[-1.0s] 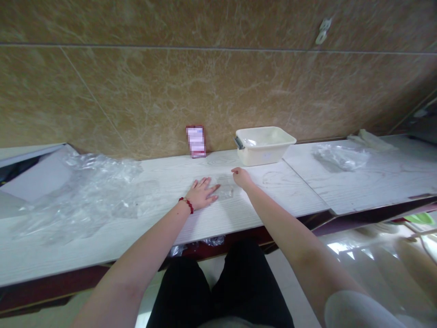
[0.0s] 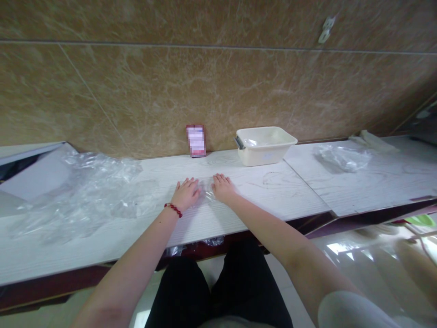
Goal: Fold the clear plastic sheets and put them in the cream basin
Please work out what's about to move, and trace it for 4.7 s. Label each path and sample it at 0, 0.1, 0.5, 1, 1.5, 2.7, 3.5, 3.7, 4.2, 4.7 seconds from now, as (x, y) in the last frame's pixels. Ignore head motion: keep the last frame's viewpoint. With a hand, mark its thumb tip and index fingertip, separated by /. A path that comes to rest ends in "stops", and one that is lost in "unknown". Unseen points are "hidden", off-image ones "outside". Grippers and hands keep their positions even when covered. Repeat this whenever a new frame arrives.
clear plastic sheet: (207, 191) (206, 193) (204, 193) (203, 194) (212, 192) (221, 194) stops
left hand: (199, 190)/(199, 182) (202, 196)/(198, 185) (194, 198)/(188, 185) (192, 201)/(186, 192) (212, 191)/(211, 182) (220, 204)/(212, 190) (215, 199)/(215, 188) (218, 204)/(215, 190) (217, 207)/(215, 193) (210, 197)/(215, 190)
right hand: (213, 184)/(214, 176) (212, 185)/(214, 176) (213, 184)/(217, 174) (213, 193)/(217, 182) (216, 187)/(220, 175) (233, 201)/(230, 200) (231, 193)/(232, 195) (231, 198)/(231, 197) (230, 197)/(232, 199) (227, 192)/(227, 193)

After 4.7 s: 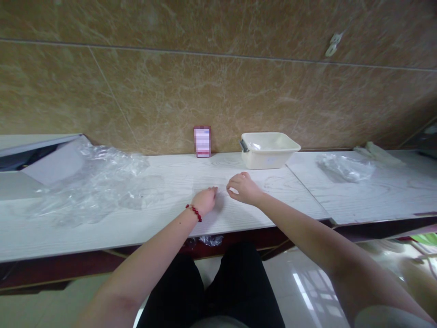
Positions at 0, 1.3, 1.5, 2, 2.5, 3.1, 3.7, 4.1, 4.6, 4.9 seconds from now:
clear plastic sheet: (222, 193) (205, 179) (204, 180) (206, 178) (206, 176) stops
left hand: (213, 195)/(218, 189) (197, 174)/(202, 170) (198, 177)/(203, 170) (198, 175)/(201, 169) (192, 169)/(198, 163) (199, 174)/(201, 167) (197, 172)/(198, 167) stops
right hand: (229, 192)/(229, 192) (215, 174)/(212, 174) (215, 173)/(212, 172) (217, 170)/(212, 169) (219, 172)/(218, 170) (221, 170)/(220, 169) (217, 167)/(219, 167) (217, 166)/(217, 168) (218, 162)/(214, 163) (212, 172)/(211, 174)

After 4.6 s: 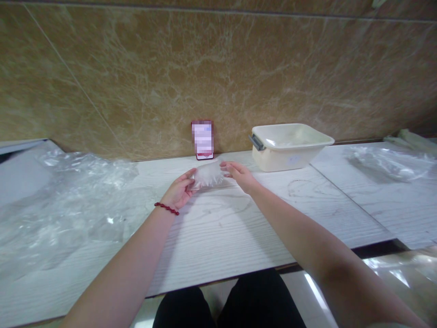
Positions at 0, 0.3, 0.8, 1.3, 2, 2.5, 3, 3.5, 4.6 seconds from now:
clear plastic sheet: (208, 178) (210, 181) (210, 178) (211, 179) (211, 180) (211, 182) (212, 181) (212, 183) (210, 189)
left hand: (195, 181)/(196, 170) (197, 182)/(199, 171) (200, 182)/(200, 172) (202, 181)/(201, 171) (197, 181)/(195, 172) (196, 178)/(197, 176) (200, 181)/(197, 179) (201, 184)/(199, 178) (213, 198)/(209, 184)
right hand: (226, 166)/(221, 167) (219, 180)/(217, 182) (221, 179)/(222, 180) (223, 176)/(225, 176) (223, 179)/(225, 177) (221, 178)/(225, 177) (223, 181)/(225, 177) (223, 174)/(228, 171) (215, 188)/(213, 177)

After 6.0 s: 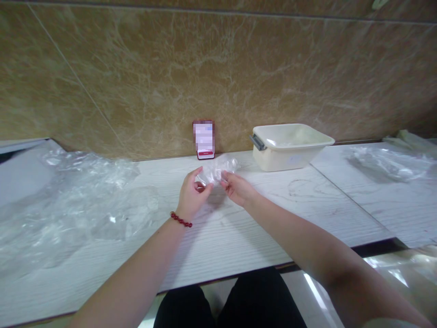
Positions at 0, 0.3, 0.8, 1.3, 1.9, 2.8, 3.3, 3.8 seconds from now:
clear plastic sheet: (216, 170) (217, 175) (215, 185) (215, 187) (218, 182) (263, 134) (271, 137) (276, 139)
left hand: (212, 186)/(204, 167) (203, 175)/(203, 167) (210, 182)/(210, 174) (213, 185)/(210, 172) (212, 185)/(209, 171) (208, 181)/(204, 167) stops
right hand: (224, 172)/(225, 173) (224, 171)/(224, 171) (220, 178)/(221, 179) (222, 176)/(224, 176) (222, 179)/(225, 179) (270, 129)/(270, 128) unknown

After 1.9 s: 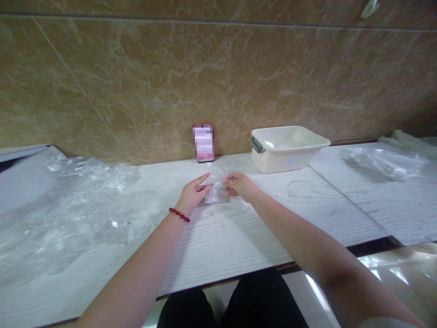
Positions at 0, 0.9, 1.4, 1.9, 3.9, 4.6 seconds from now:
clear plastic sheet: (218, 185) (261, 138) (268, 140) (274, 141) hidden (271, 143)
right hand: (222, 181)/(225, 181) (267, 132)/(267, 131) unknown

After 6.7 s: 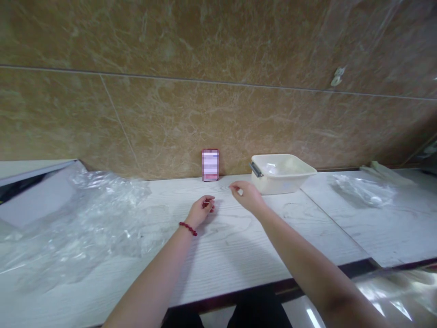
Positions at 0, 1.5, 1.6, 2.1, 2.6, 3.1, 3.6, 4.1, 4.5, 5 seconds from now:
clear plastic sheet: hidden (154, 224) (154, 224) (154, 223) (147, 221) (128, 225) (96, 217) (79, 205) (184, 219) (201, 229)
left hand: (215, 202)/(215, 199) (180, 209)/(158, 208) (182, 209)/(161, 209) (178, 207)/(174, 208) (169, 203)/(169, 205) (145, 202)/(143, 203) (105, 183)/(101, 185) (115, 155)/(119, 161) (194, 192)/(193, 196) (203, 216)/(205, 200)
right hand: (234, 189)/(229, 189) (219, 199)/(215, 200) (219, 199)/(215, 201) (219, 200)/(215, 201) (219, 200)/(215, 201) (219, 200)/(215, 201) (220, 200)/(215, 201) (218, 200)/(214, 199) (217, 205)/(219, 189) (213, 197)/(215, 196)

